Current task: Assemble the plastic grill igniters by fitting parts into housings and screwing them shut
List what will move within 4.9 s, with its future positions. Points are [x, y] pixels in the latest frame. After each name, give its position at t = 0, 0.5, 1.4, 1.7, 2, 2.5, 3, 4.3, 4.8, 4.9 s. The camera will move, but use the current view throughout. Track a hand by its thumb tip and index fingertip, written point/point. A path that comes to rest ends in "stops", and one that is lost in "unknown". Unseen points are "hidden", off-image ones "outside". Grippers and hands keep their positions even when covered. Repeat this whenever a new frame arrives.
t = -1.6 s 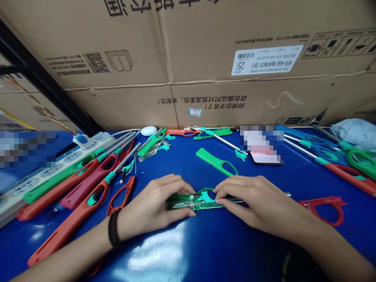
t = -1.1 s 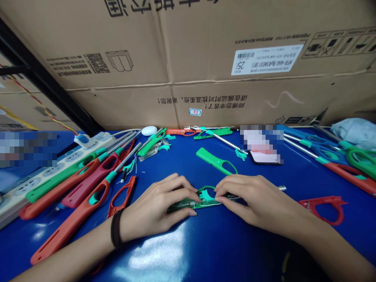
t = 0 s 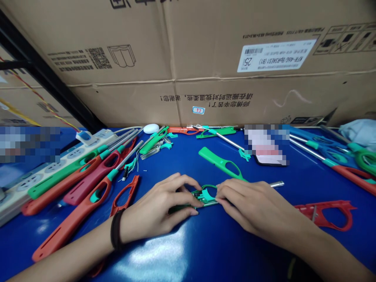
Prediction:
left hand: [195, 210]/[204, 209] [195, 209]/[202, 207] [195, 207]/[204, 205] [194, 209]/[202, 206] [194, 207]/[203, 204] [193, 206]/[202, 204] [194, 207]/[203, 203] [191, 206]/[201, 200] [193, 206]/[205, 201] [192, 206]/[204, 202]
right hand: [222, 198]/[218, 200] [221, 194]/[216, 199] [224, 195]/[215, 201] [221, 198]/[213, 203] [215, 196]/[213, 196] [221, 190]/[220, 193] [222, 191]/[221, 193] stops

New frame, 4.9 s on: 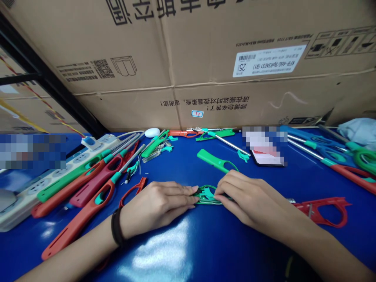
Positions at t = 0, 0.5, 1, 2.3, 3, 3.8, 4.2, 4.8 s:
green igniter body with metal tube and teal trigger: [207, 197] [206, 197] [206, 197] [207, 199] [208, 200] [209, 203] stops
left hand: [191, 206]/[204, 202] [192, 206]/[200, 204] [193, 207]/[199, 205] [192, 208]/[201, 205] [201, 208]/[204, 206] [198, 211]/[205, 211] stops
right hand: [219, 194]/[219, 199] [219, 197]/[217, 201] [220, 198]/[216, 203] [219, 198]/[213, 202] [220, 197]/[215, 202] [220, 200]/[218, 205] [222, 203]/[218, 210] [221, 205]/[219, 213]

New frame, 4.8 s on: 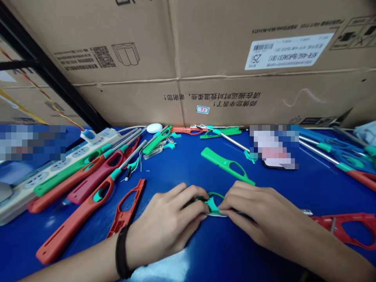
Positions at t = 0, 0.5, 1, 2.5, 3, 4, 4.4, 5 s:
left hand: [201, 215]/[209, 214] [200, 215]/[208, 213] [201, 216]/[211, 213] [203, 212]/[208, 209] [206, 211]/[201, 208] [201, 204]/[212, 203] [202, 204]/[209, 207] [205, 210]/[210, 207]
right hand: [227, 209]/[224, 216] [245, 208]/[218, 212] [232, 212]/[219, 223] [231, 205]/[221, 214] [228, 205]/[219, 213] [227, 207]/[221, 215] [227, 208]/[219, 214] [222, 210]/[215, 214]

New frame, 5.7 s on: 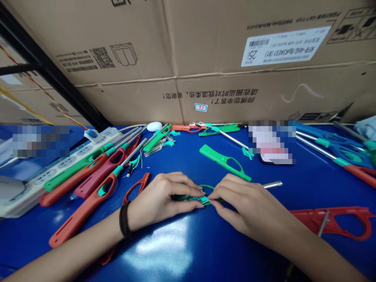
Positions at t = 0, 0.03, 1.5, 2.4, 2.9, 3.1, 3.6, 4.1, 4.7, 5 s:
right hand: [215, 200]/[212, 203] [216, 200]/[212, 203] [218, 202]/[213, 206] [227, 204]/[218, 209] [226, 203]/[223, 209] [226, 205]/[224, 212] [224, 204]/[224, 211] [224, 203]/[220, 209] [226, 198]/[220, 203] [226, 198]/[221, 204]

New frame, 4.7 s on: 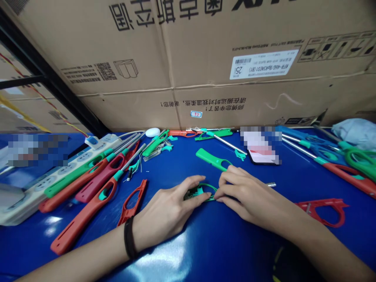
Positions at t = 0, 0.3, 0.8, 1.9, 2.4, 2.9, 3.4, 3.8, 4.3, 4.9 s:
green plastic housing cover: [216, 161] [216, 161] [216, 161] [210, 171] [210, 170] [210, 170] [205, 174] [205, 169] [206, 172] [206, 172]
left hand: [194, 204]/[211, 195] [194, 205]/[211, 195] [194, 206]/[209, 195] [198, 221]/[208, 190] [184, 193]/[184, 190] [180, 207]/[190, 193] [179, 183]/[188, 175] [173, 216]/[183, 206] [169, 211]/[182, 204] [175, 210]/[180, 203]
right hand: [220, 196]/[216, 201] [220, 196]/[216, 202] [219, 197]/[216, 203] [219, 177]/[219, 165] [220, 175]/[218, 165] [221, 175]/[218, 165] [215, 181]/[216, 168] [220, 176]/[217, 165] [190, 209]/[184, 206] [193, 212]/[189, 197]

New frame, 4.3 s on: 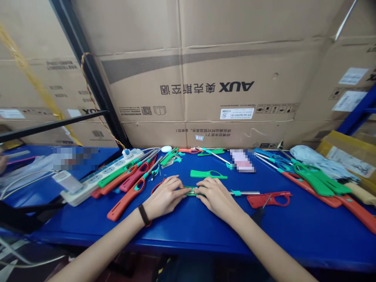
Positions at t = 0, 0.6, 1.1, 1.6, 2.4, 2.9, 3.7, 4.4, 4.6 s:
green plastic housing cover: [207, 174] [207, 174] [207, 174] [207, 174] [208, 175] [206, 173] [200, 188] [200, 191] [200, 191]
left hand: [185, 194]/[193, 192] [188, 195]/[191, 191] [190, 193]/[189, 191] [189, 196]/[189, 192] [198, 180]/[196, 171] [196, 177]/[197, 172] [191, 196]/[191, 188] [191, 199]/[191, 190] [192, 200]/[192, 190]
right hand: [198, 195]/[193, 194] [200, 196]/[197, 188] [199, 197]/[196, 190] [200, 198]/[195, 191] [222, 179]/[224, 176] [220, 174]/[221, 176] [221, 192]/[218, 192] stops

